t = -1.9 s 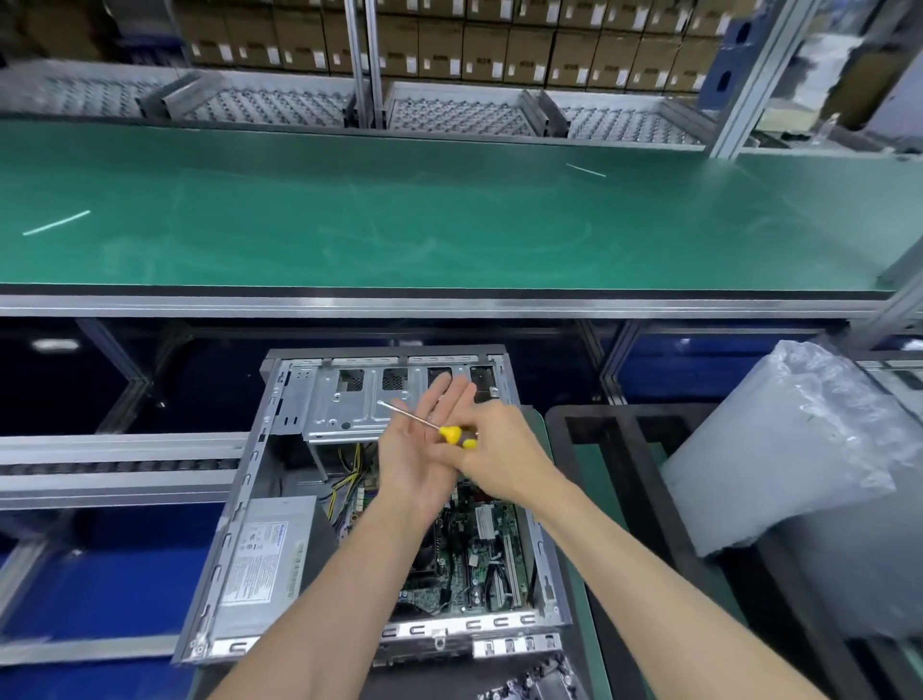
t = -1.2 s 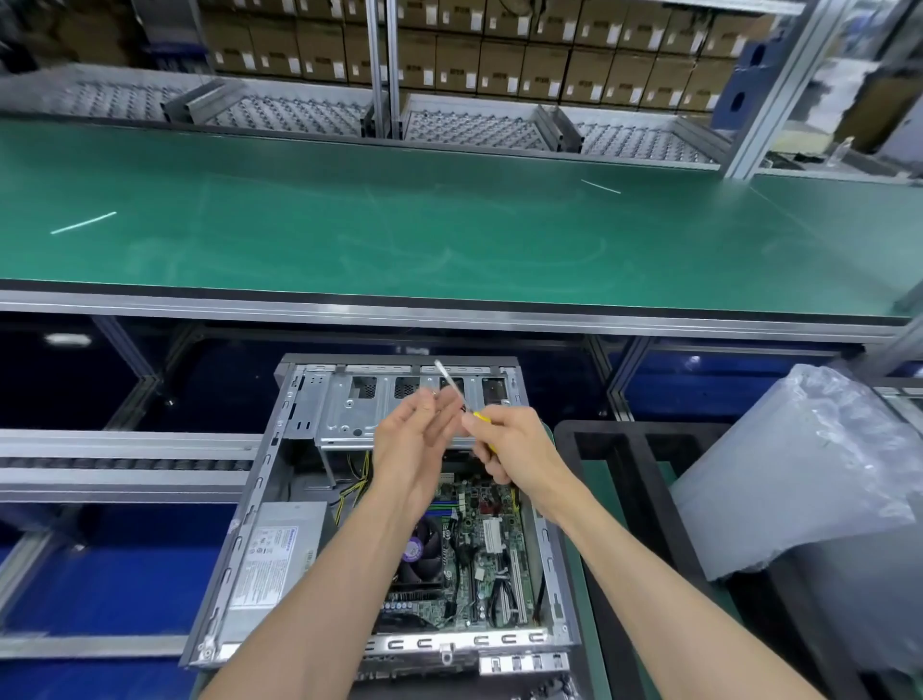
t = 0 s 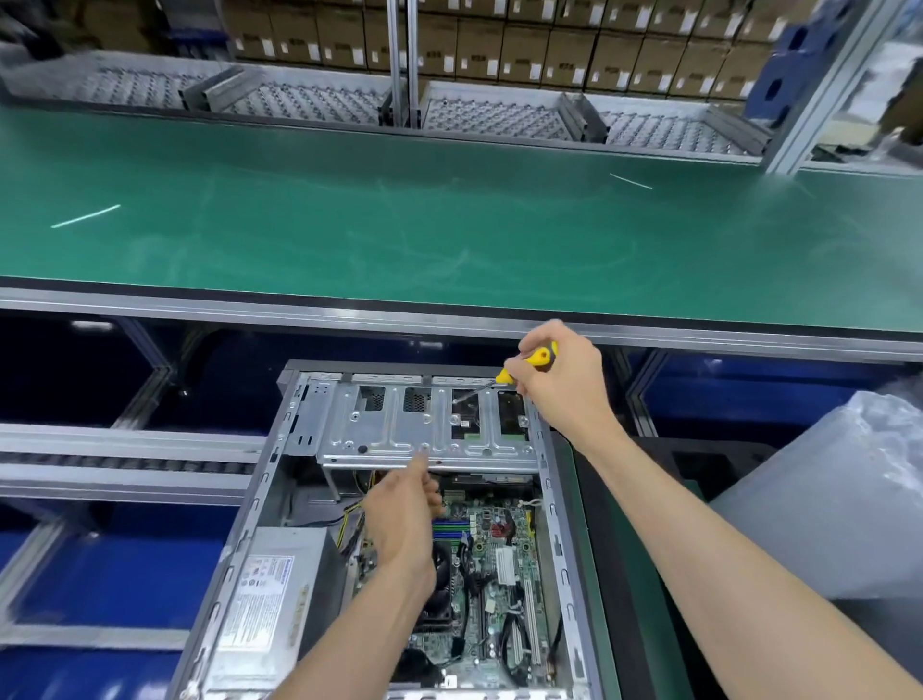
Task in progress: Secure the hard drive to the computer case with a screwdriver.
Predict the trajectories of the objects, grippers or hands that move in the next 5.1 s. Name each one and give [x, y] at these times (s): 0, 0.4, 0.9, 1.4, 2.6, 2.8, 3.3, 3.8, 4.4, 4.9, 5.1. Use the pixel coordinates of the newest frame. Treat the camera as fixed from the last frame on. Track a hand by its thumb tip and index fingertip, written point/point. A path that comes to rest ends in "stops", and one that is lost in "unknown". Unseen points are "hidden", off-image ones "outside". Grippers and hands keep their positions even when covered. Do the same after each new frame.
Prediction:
yellow-handled screwdriver: [506, 377] [489, 382] [454, 391] [445, 368] hidden hidden [461, 383] [456, 392] [450, 403] [463, 388] [469, 383]
left hand: [419, 454]/[431, 481] [474, 461]/[473, 452] [476, 465]/[472, 452] [476, 461]/[473, 447] [474, 460]/[468, 453] stops
right hand: [511, 358]/[522, 351] [488, 361]/[497, 351] [441, 350]/[453, 348] [458, 368]/[442, 360] [451, 362]/[446, 356] [434, 356]/[433, 346] [450, 358]/[456, 356] [436, 369]/[437, 362] [467, 383]/[456, 373] [458, 391]/[449, 384] [463, 371]/[471, 371]

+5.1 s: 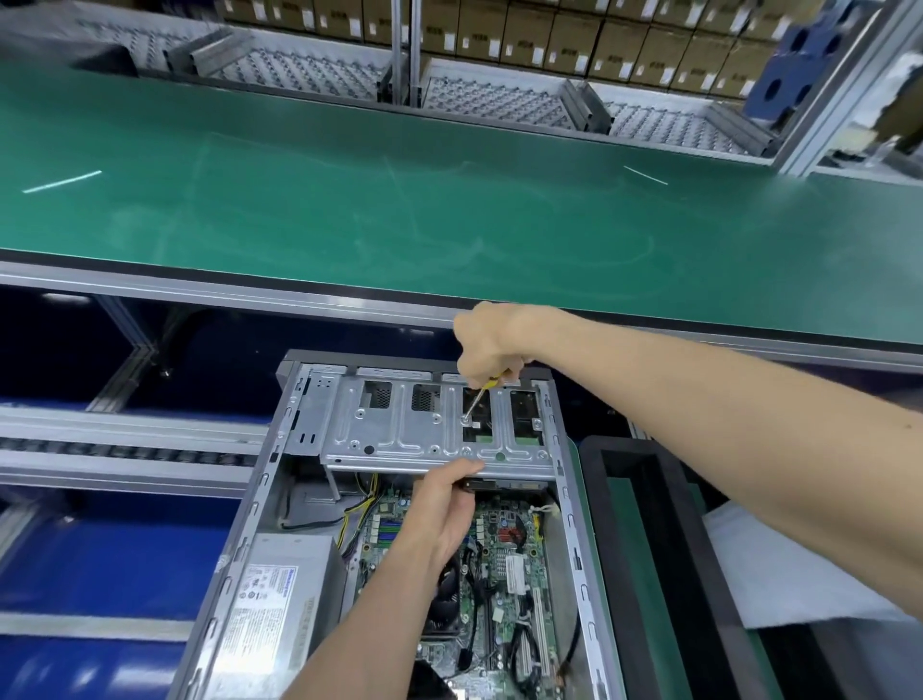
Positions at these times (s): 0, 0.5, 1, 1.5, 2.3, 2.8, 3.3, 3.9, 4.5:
yellow-handled screwdriver: [489, 384] [483, 395] [482, 398] [481, 402] hidden hidden [468, 402] [471, 403] [508, 418]
left hand: [488, 471]/[482, 461] [486, 468]/[478, 462] [490, 468]/[481, 462] [490, 468]/[483, 459] [489, 467]/[481, 459] [488, 470]/[482, 460] [486, 469]/[477, 462] [487, 469]/[479, 461] [477, 459]/[462, 464]
right hand: [482, 371]/[492, 372] [491, 374]/[503, 371] [466, 366]/[455, 366] [494, 381]/[495, 364] [464, 373]/[455, 357] [460, 382]/[456, 365] [476, 380]/[470, 367] [484, 379]/[476, 371] [498, 417]/[516, 409]

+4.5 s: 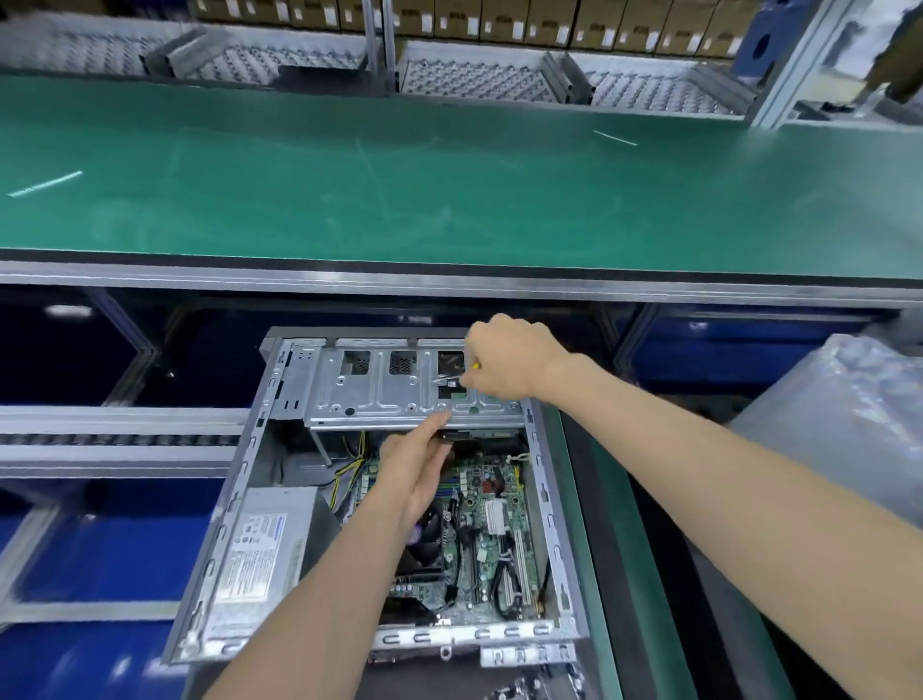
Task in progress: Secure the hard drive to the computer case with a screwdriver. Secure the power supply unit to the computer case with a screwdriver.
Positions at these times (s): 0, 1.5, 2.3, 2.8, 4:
yellow-handled screwdriver: [473, 369] outside [598, 684] [653, 693] outside
left hand: [451, 413]/[440, 421] [539, 694]/[536, 690] outside [590, 674]/[581, 673] [478, 680]/outside
right hand: [464, 369]/[480, 360] outside [589, 679]/[592, 691] [635, 688]/outside outside

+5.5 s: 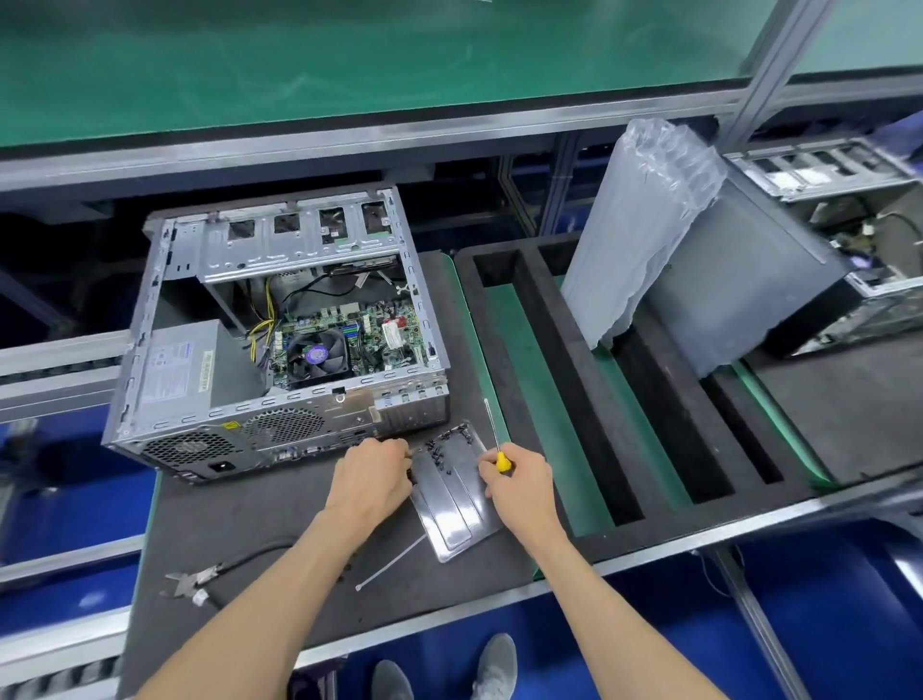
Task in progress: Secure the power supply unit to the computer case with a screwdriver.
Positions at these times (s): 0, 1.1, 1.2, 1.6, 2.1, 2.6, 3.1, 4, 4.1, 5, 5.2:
yellow-handled screwdriver: [502, 460] [440, 486] [387, 497] [283, 516] [255, 514] [218, 541] [222, 545] [193, 515] [193, 516] [187, 513] [192, 508]
small silver screw: hidden hidden hidden hidden hidden [187, 470] [190, 482] [175, 442] stops
left hand: [398, 455]/[403, 455] [290, 494]/[276, 496] [269, 492]/[252, 503] [255, 504]/[289, 501] [207, 490]/[216, 478] [173, 471]/[204, 469] [198, 477]/[213, 468] [208, 452]/[220, 442] [206, 451]/[219, 442] [208, 456]/[218, 454] [213, 449]/[218, 453]
right hand: [489, 459]/[485, 474] [422, 483]/[418, 498] [369, 496]/[366, 509] [254, 523]/[245, 527] [241, 524]/[226, 513] [208, 547]/[197, 555] [212, 548]/[196, 557] [185, 512]/[171, 548] [183, 513]/[171, 549] [184, 498]/[179, 527] [171, 505]/[171, 530]

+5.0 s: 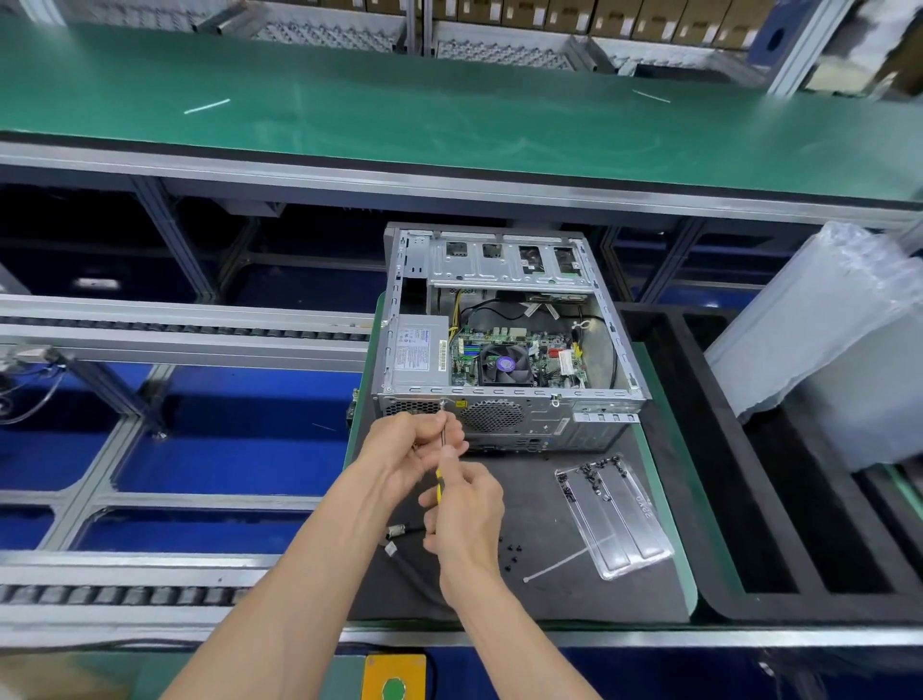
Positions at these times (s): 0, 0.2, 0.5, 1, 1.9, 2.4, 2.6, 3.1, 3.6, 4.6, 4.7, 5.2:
yellow-handled screwdriver: [441, 465] [451, 460] [454, 463] [451, 463] [446, 464] [446, 460] [443, 464] [442, 463] [452, 462] [442, 455] [443, 458] [406, 505]
left hand: [444, 424]/[454, 424] [453, 419]/[455, 423] [452, 419]/[460, 420] [459, 423]/[456, 428] [448, 425]/[461, 431] [456, 425]/[451, 434] [451, 425]/[459, 433] [449, 427]/[455, 434] [455, 429]/[455, 434] [412, 457]/[436, 449] [409, 468]/[431, 459] [375, 456]/[382, 448]
right hand: [443, 451]/[432, 474] [437, 454]/[431, 475] [437, 456]/[441, 473] [434, 458]/[438, 474] [463, 461]/[433, 483] [439, 462]/[427, 480] [456, 460]/[430, 471] [449, 455]/[426, 472] [443, 457]/[435, 480] [418, 464]/[421, 473] [415, 465]/[416, 478] [404, 507]/[385, 515]

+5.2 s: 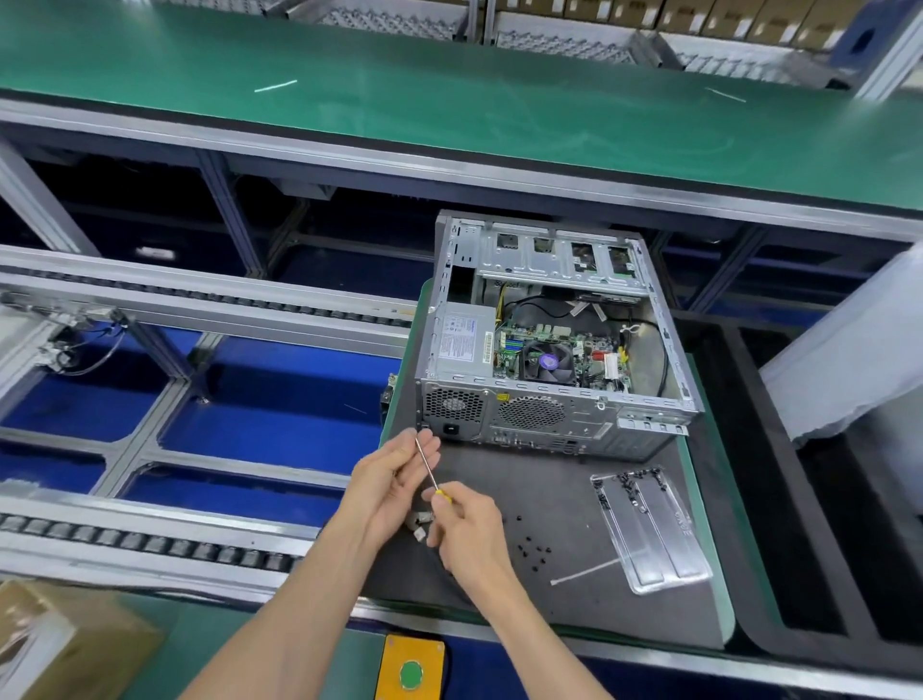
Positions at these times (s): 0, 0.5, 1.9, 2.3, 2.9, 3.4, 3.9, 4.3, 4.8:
yellow-handled screwdriver: [440, 492] [440, 498] [427, 479] [425, 480] [423, 479] [422, 480] [422, 479] [422, 479] [434, 481]
left hand: [412, 441]/[419, 434] [431, 441]/[432, 446] [428, 442]/[435, 440] [421, 459]/[437, 452] [429, 451]/[434, 455] [433, 453]/[426, 458] [417, 464]/[431, 458] [432, 450]/[427, 458] [441, 456]/[438, 461]
right hand: [438, 494]/[419, 500] [435, 494]/[425, 504] [424, 472]/[416, 486] [443, 473]/[412, 491] [425, 484]/[406, 499] [409, 480]/[411, 496] [440, 483]/[412, 496] [416, 488]/[407, 502] [420, 483]/[424, 502]

